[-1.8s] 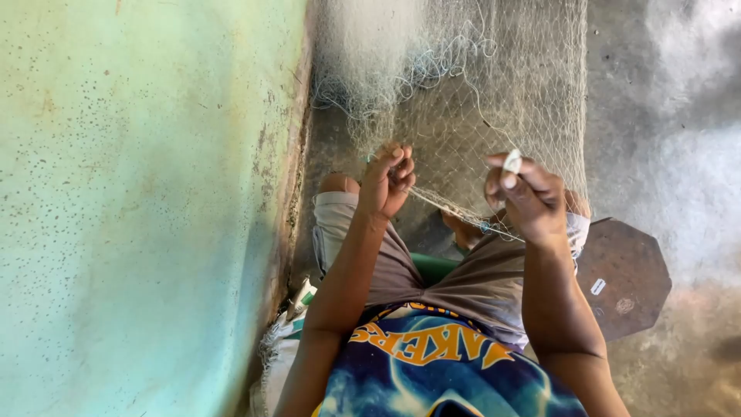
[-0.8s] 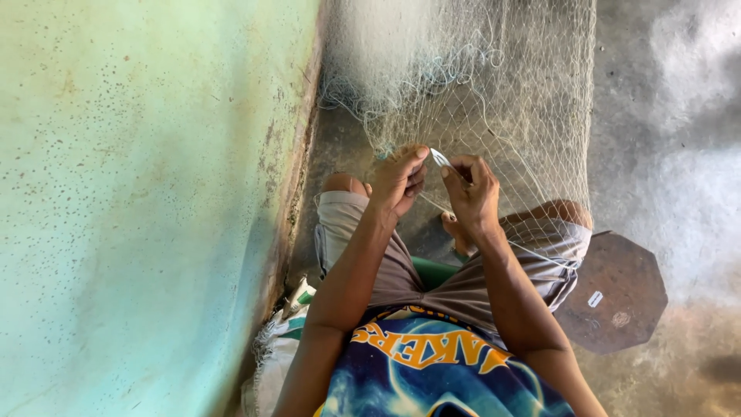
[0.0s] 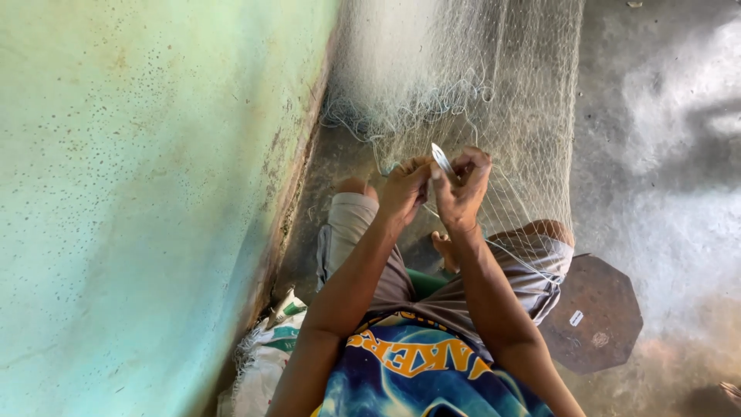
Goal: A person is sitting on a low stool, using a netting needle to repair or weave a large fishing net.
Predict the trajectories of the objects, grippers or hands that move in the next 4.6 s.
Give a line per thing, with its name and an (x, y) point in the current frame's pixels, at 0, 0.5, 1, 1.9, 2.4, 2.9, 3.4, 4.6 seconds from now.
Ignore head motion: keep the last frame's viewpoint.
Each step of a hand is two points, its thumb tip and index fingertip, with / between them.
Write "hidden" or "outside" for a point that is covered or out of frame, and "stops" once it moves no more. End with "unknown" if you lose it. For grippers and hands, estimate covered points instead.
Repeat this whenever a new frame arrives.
white netting needle: (446, 166) (528, 182) (495, 240) (435, 263) (424, 242) (450, 174) (446, 174) (504, 171)
large fishing net: (480, 116) (478, 131) (484, 153) (482, 154) (483, 152) (488, 146) (491, 142) (483, 139)
left hand: (439, 162)/(436, 168) (429, 164)/(429, 170) (419, 170)/(427, 171) (411, 172)/(415, 174) (417, 177)/(414, 180) (424, 173)/(424, 176) stops
right hand: (438, 164)/(463, 148) (545, 179)/(521, 167) (492, 241)/(483, 235) (431, 264)/(423, 253) (423, 245)/(415, 236) (451, 180)/(451, 169) (444, 177)/(444, 168) (525, 168)/(502, 164)

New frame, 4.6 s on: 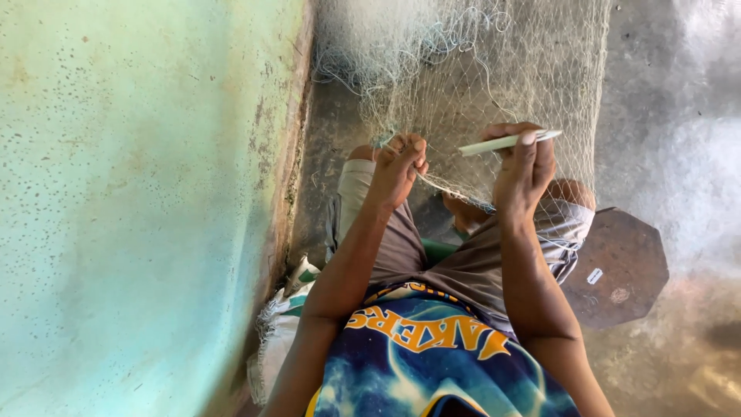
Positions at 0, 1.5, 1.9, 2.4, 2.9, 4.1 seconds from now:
white netting needle: (509, 141) (452, 235) (451, 238) (459, 236) (471, 236) (363, 86)
left hand: (425, 143)/(418, 154) (403, 133)/(410, 144) (400, 139)/(407, 145) (398, 141)/(409, 140) (401, 139)/(412, 137) (423, 155)/(410, 175)
right hand: (535, 137)/(508, 132) (445, 234)/(432, 231) (442, 237)/(429, 236) (465, 236)/(448, 231) (483, 237)/(461, 230) (343, 76)/(348, 92)

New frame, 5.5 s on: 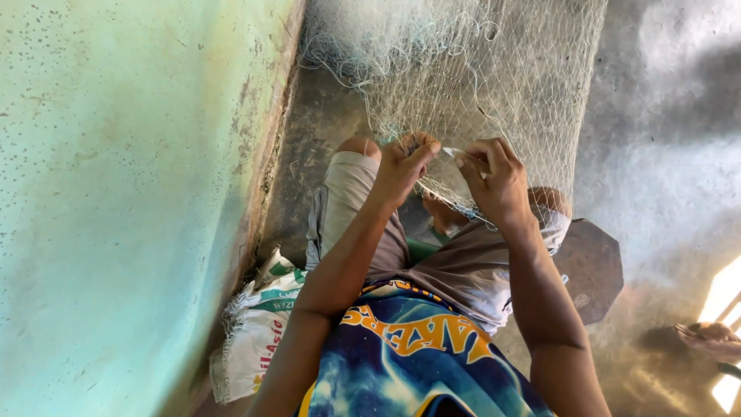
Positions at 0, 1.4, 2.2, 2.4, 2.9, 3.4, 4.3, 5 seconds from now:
white netting needle: (461, 156) (483, 151) (450, 145) (447, 145) (445, 140) (479, 173) (490, 207) (466, 270)
large fishing net: (486, 98) (472, 92) (470, 88) (472, 86) (474, 82) (477, 86) (477, 88) (475, 107)
left hand: (438, 144)/(428, 163) (434, 142)/(411, 168) (433, 147)/(422, 162) (432, 147)/(423, 160) (439, 150)/(424, 165) (435, 139)/(427, 155) (435, 133)/(427, 144) (428, 161)/(420, 176)
right hand: (457, 161)/(468, 152) (480, 155)/(482, 142) (447, 149)/(449, 135) (444, 148)/(443, 134) (450, 142)/(459, 125) (477, 181)/(471, 161) (493, 211)/(477, 200) (457, 273)/(445, 263)

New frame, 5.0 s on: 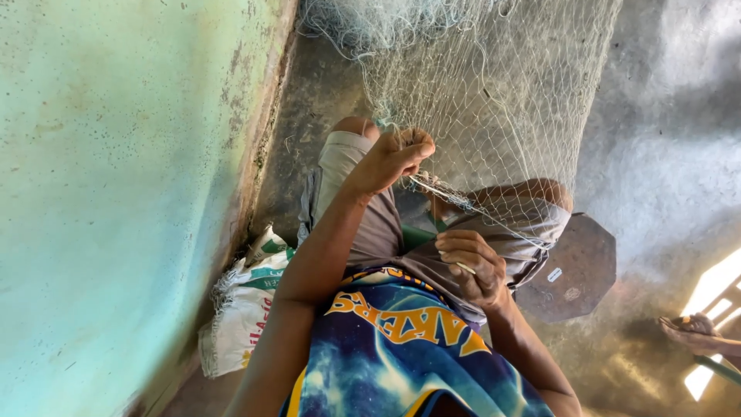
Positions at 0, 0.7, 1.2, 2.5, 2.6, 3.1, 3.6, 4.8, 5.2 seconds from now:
white netting needle: (463, 266) (412, 272) (423, 260) (474, 200) (475, 194) (503, 186) (470, 115) (425, 155) (465, 121)
large fishing net: (486, 93) (488, 101) (484, 89) (493, 72) (492, 67) (507, 78) (486, 48) (494, 70) (471, 70)
left hand: (432, 149)/(421, 163) (415, 171)/(410, 181) (429, 126)/(431, 133) (407, 111)/(414, 104) (408, 108)/(418, 100) (389, 121)/(397, 116) (398, 128)/(404, 124) (406, 134)/(410, 134) (411, 139)/(416, 134)
right hand: (454, 269)/(442, 257) (413, 275)/(403, 267) (423, 264)/(412, 256) (483, 201)/(468, 181) (486, 200)/(471, 179) (515, 190)/(492, 182) (485, 109)/(483, 102) (427, 151)/(426, 136) (479, 123)/(479, 111)

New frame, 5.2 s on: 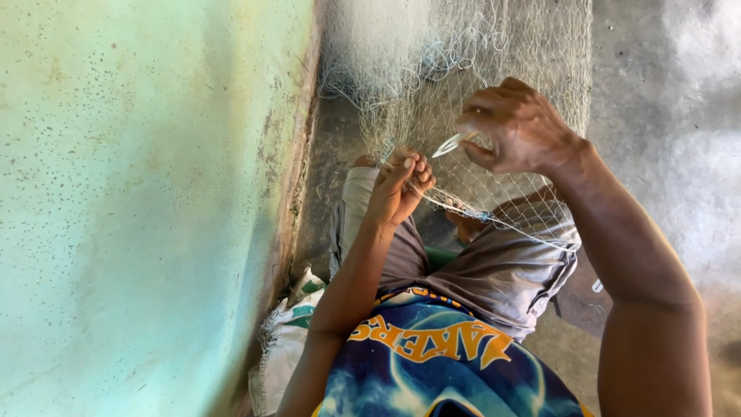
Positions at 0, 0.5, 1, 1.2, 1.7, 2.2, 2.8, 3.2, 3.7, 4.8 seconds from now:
white netting needle: (455, 141) (441, 147) (420, 176) (401, 200) (518, 164) (515, 156) (500, 115) (457, 94) (361, 115) (456, 158)
large fishing net: (452, 98) (427, 104) (472, 99) (475, 104) (476, 108) (474, 106) (461, 117) (453, 150) (491, 106) (477, 101)
left hand: (411, 164)/(414, 159) (411, 165)/(414, 165) (413, 165)/(419, 160) (412, 162)/(418, 161) (411, 156)/(415, 150) (412, 151)/(418, 145) (419, 164)/(418, 158) (423, 164)/(414, 151) (428, 161)/(405, 182) (447, 166)/(437, 158)
right hand: (467, 140)/(466, 130) (442, 148)/(446, 139) (422, 180)/(418, 160) (408, 199)/(408, 183) (512, 167)/(497, 165) (512, 158)/(494, 158) (494, 117)/(477, 116) (442, 91)/(433, 88) (370, 124)/(363, 128) (457, 158)/(458, 148)

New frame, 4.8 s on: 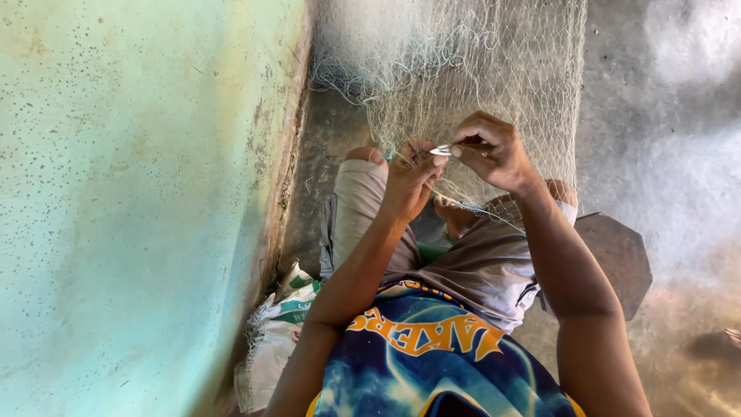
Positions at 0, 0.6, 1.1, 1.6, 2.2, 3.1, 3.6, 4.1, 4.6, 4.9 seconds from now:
white netting needle: (452, 151) (467, 207) (447, 258) (478, 249) (521, 78) (532, 78) (476, 134) (467, 132) (464, 143) (480, 142)
large fishing net: (475, 93) (473, 109) (478, 116) (473, 122) (466, 106) (461, 108) (463, 105) (471, 96) stops
left hand: (443, 157)/(433, 150) (439, 158)/(424, 149) (438, 169)/(428, 157) (411, 165)/(404, 162) (440, 156)/(421, 171) (437, 157)/(427, 170) (434, 159)/(426, 170) (445, 156)/(439, 162) (444, 152)/(427, 156) (431, 156)/(419, 164)
right hand: (453, 150)/(454, 141) (455, 213)/(454, 197) (433, 249)/(432, 242) (457, 250)/(451, 240) (522, 58)/(505, 74) (535, 62)/(516, 76) (470, 145)/(465, 149) (453, 149)/(443, 149) (455, 148)/(450, 148) (461, 153)/(453, 151)

